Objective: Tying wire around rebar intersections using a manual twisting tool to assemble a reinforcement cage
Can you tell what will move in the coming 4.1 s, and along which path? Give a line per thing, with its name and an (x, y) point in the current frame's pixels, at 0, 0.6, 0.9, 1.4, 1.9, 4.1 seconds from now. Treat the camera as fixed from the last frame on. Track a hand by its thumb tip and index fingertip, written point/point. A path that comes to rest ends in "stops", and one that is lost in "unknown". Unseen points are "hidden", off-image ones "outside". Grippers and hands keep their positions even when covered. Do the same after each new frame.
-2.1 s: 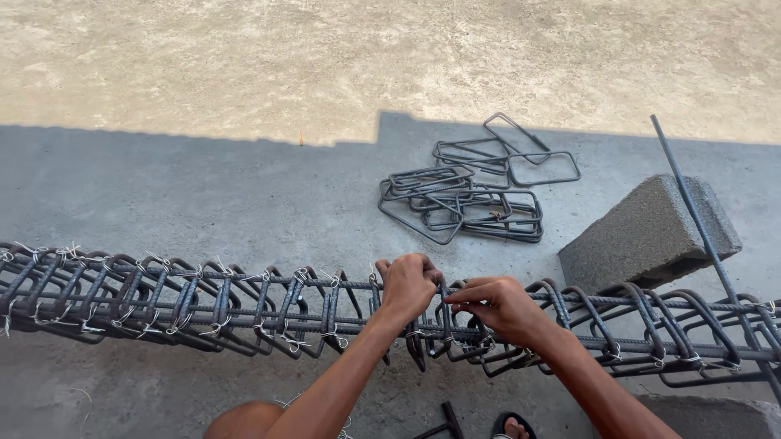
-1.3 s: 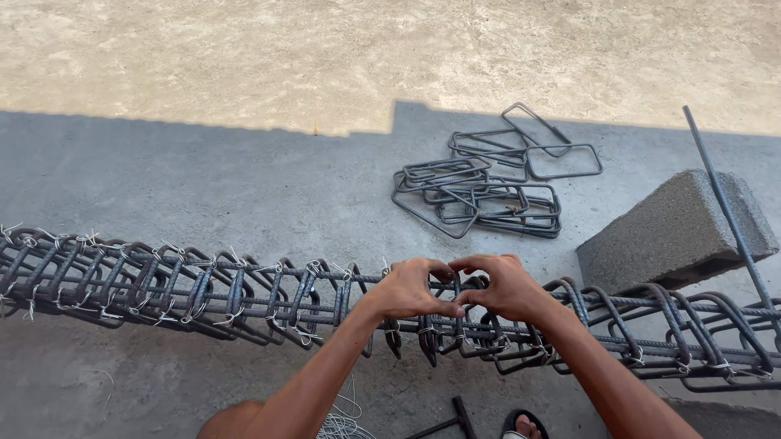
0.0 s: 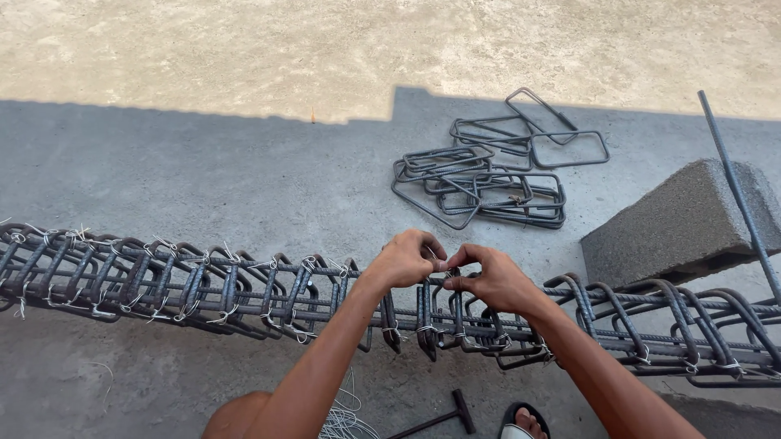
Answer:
short silver tie wire: (447, 270) (452, 272) (451, 275) (443, 280) (452, 284) (455, 289)
left hand: (439, 271)/(439, 264) (438, 268)/(438, 267) (439, 267)/(440, 269) (438, 263)/(440, 266) (449, 272)/(441, 277) (456, 297)/(456, 268)
right hand: (445, 291)/(451, 273) (446, 290)/(450, 271) (446, 294)/(459, 275) (442, 287)/(457, 278) outside unknown

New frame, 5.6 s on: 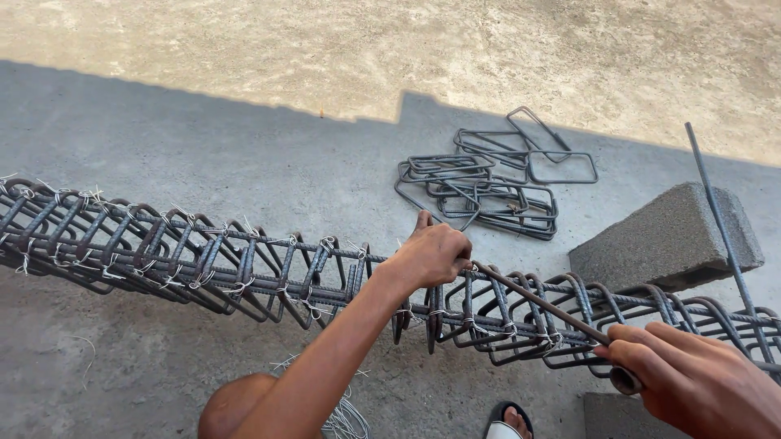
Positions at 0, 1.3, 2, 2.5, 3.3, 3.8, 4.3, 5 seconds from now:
T-handle metal wire twisting tool: (561, 315) (559, 212) (569, 208) (535, 203) (547, 225) (543, 228) (560, 263) (542, 241)
left hand: (466, 263)/(460, 267) (502, 255)/(488, 239) (550, 238)/(529, 259) (471, 256)/(467, 262) (463, 262)/(469, 264) (464, 262)/(471, 263) (517, 274)/(528, 262) (546, 272)/(527, 284)
right hand: (630, 380)/(606, 350) (576, 150)/(593, 177) (634, 210)/(577, 174) (592, 167)/(565, 142) (597, 202)/(605, 166) (594, 205)/(617, 166) (596, 278)/(623, 229) (654, 253)/(570, 271)

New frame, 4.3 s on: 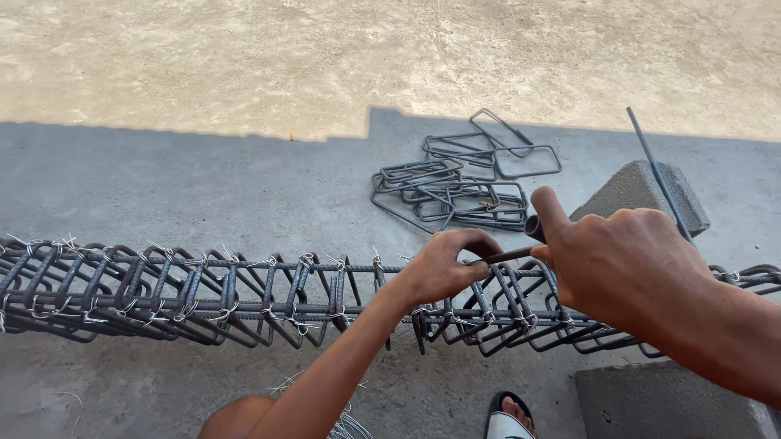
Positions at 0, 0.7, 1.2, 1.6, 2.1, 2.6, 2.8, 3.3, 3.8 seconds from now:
T-handle metal wire twisting tool: (512, 255) (494, 238) (489, 274) (449, 291) (405, 223) (437, 210) (491, 187) (540, 226) (558, 253)
short silver tie wire: hidden hidden hidden hidden hidden (446, 271) (451, 270) (460, 269) (467, 274)
left hand: (478, 271)/(488, 257) (503, 266)/(486, 279) (475, 269)/(483, 241) (429, 255)/(434, 240) (481, 217)/(481, 239) (463, 211)/(465, 223) (468, 225)/(469, 214) (464, 267)/(440, 272) (466, 259)/(439, 269)
right hand: (546, 265)/(564, 216) (596, 235)/(523, 261) (542, 273)/(523, 268) (477, 292)/(493, 266) (409, 216)/(438, 203) (395, 152)/(422, 143) (498, 116)/(530, 137) (602, 177)/(608, 212) (624, 223)/(629, 254)

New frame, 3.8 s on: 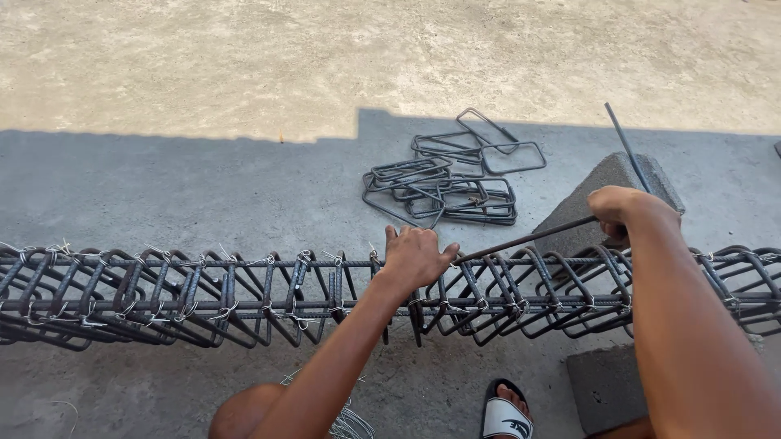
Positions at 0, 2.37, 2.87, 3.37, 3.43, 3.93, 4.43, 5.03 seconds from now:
T-handle metal wire twisting tool: (537, 235) hidden hidden (431, 407) stops
left hand: (452, 247)/(426, 260) (431, 275)/(408, 274) (432, 270)/(408, 256) (289, 304)/(274, 309) (286, 306)/(270, 312) (295, 363)/(272, 361) (283, 430)/(250, 424) (287, 432)/(253, 431)

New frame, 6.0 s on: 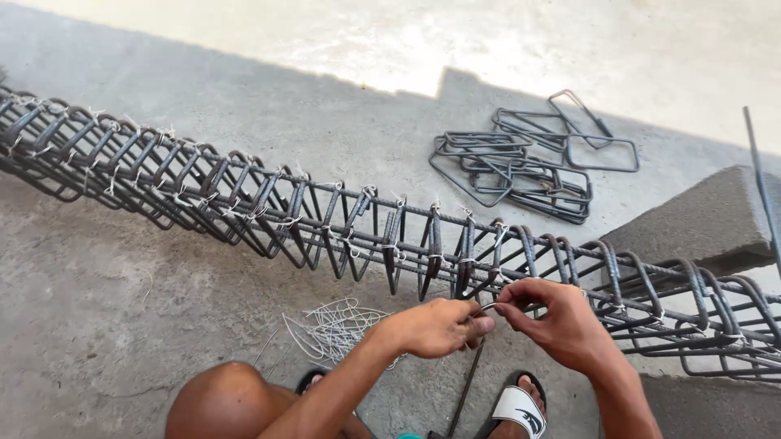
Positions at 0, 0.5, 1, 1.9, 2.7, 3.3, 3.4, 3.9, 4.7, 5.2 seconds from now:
short silver tie wire: (491, 306) (580, 301) (585, 316) (580, 283) (571, 275) (540, 263) (538, 258) (534, 258) (576, 269) (566, 264)
left hand: (487, 318)/(473, 335) (572, 319)/(572, 344) (581, 335)/(579, 351) (581, 303)/(577, 323) (585, 255)/(605, 285) (534, 220)/(546, 246) (521, 209)/(538, 228) (521, 209)/(537, 231) (532, 243)/(518, 242) (528, 243)/(511, 248)
right hand: (504, 315)/(502, 309) (609, 280)/(580, 284) (614, 278)/(612, 295) (601, 275)/(577, 276) (575, 284)/(562, 307) (551, 286)/(537, 308) (550, 290)/(533, 307) (548, 296)/(535, 314) (627, 286)/(615, 306) (594, 271)/(593, 297)

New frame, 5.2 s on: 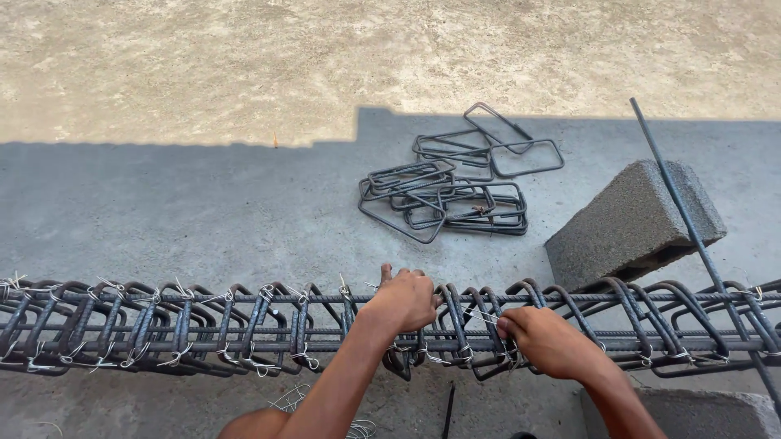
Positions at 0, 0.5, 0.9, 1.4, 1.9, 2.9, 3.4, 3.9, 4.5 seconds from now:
short silver tie wire: (478, 313) (473, 312) (467, 315) (464, 314) (449, 296) (447, 302) (447, 291) stops
left hand: (438, 297)/(425, 302) (420, 291)/(411, 301) (418, 290)/(409, 297) (425, 285)/(414, 295) (438, 278)/(431, 284) (439, 292)/(445, 286) (431, 288)/(437, 281) (435, 283)/(438, 284) (435, 283)/(441, 290)
right hand: (505, 319)/(510, 348) (486, 325)/(499, 345) (483, 331)/(490, 333) (485, 328)/(484, 319) (482, 303)/(488, 306) (460, 322)/(457, 307) (466, 309)/(458, 294) (457, 310)/(456, 300) (460, 308)/(449, 310)

